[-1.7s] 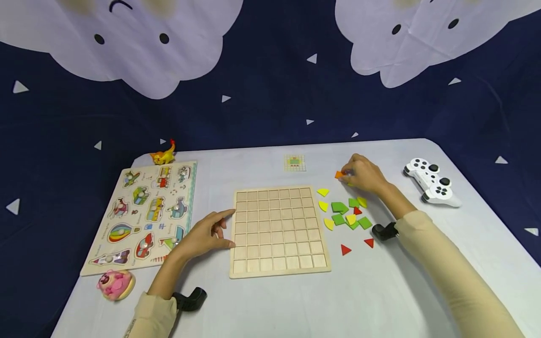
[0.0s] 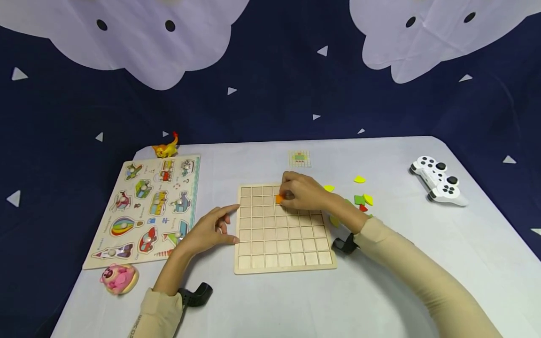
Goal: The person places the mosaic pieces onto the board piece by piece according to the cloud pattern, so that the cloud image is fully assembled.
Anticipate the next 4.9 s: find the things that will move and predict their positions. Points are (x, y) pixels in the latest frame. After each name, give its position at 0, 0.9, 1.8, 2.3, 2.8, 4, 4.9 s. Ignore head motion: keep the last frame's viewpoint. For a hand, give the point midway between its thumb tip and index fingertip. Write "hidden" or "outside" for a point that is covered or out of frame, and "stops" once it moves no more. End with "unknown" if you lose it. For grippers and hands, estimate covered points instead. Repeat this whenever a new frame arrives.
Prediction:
yellow quarter-circle mosaic piece: (329, 188) hidden (325, 185) (289, 190) (268, 200) stops
right hand: (281, 201) (316, 183) (328, 189) (294, 193) (272, 200) (325, 196) (334, 204)

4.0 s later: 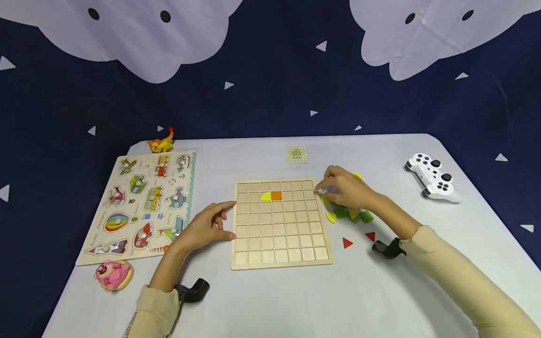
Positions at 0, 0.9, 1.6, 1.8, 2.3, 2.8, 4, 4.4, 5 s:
yellow quarter-circle mosaic piece: (325, 200) (326, 200) (295, 199) (277, 202) (255, 206) stops
right hand: (322, 193) (330, 201) (299, 201) (282, 204) (258, 205) (256, 209) (318, 211) (333, 219) (334, 219)

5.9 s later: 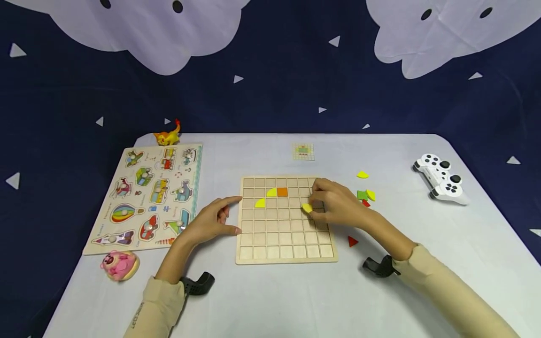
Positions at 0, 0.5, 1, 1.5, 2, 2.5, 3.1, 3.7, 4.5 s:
yellow quarter-circle mosaic piece: (307, 207) (272, 213) (259, 213) stops
yellow quarter-circle mosaic piece: (363, 175) (363, 175) (363, 175) (363, 175) (363, 175) (362, 173) (362, 171) (362, 169) (338, 173)
right hand: (312, 210) (277, 215) (263, 215) (263, 213) (302, 187) (361, 175) (369, 175) (364, 173) (340, 175)

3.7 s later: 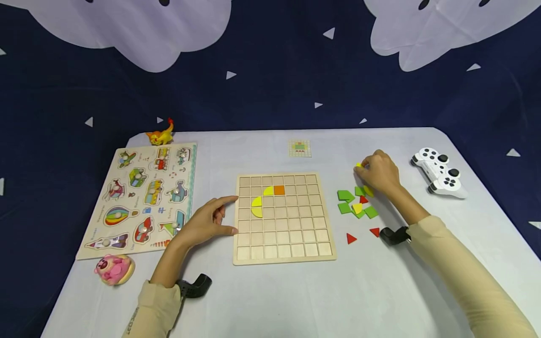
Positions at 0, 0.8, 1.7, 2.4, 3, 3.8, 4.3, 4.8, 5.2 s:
yellow quarter-circle mosaic piece: (359, 165) (336, 170) (293, 187) stops
right hand: (362, 169) (337, 172) (293, 190) (289, 191) (333, 181) (375, 191) (378, 190) stops

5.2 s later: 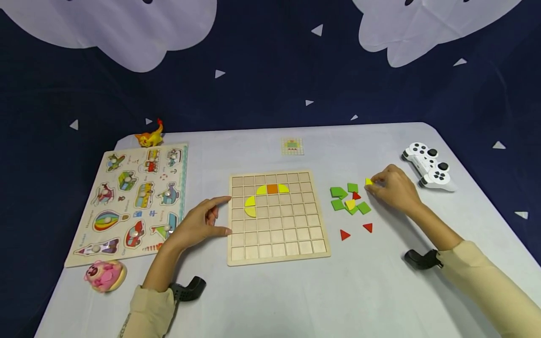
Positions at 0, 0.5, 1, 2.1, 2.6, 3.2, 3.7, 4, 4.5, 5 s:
yellow quarter-circle mosaic piece: (369, 182) (368, 182) (338, 183) (297, 196) stops
right hand: (373, 185) (371, 184) (341, 186) (297, 199) (298, 200) (345, 198) (353, 204) (353, 206) (352, 207) (343, 208)

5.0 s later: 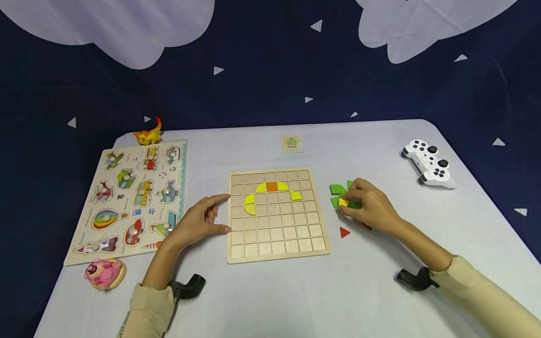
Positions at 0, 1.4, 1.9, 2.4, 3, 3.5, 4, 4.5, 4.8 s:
yellow quarter-circle mosaic piece: (343, 202) (301, 207) stops
right hand: (343, 206) (303, 209) (304, 215) (301, 214) (299, 216) (300, 223) (310, 205) (338, 190) (339, 192)

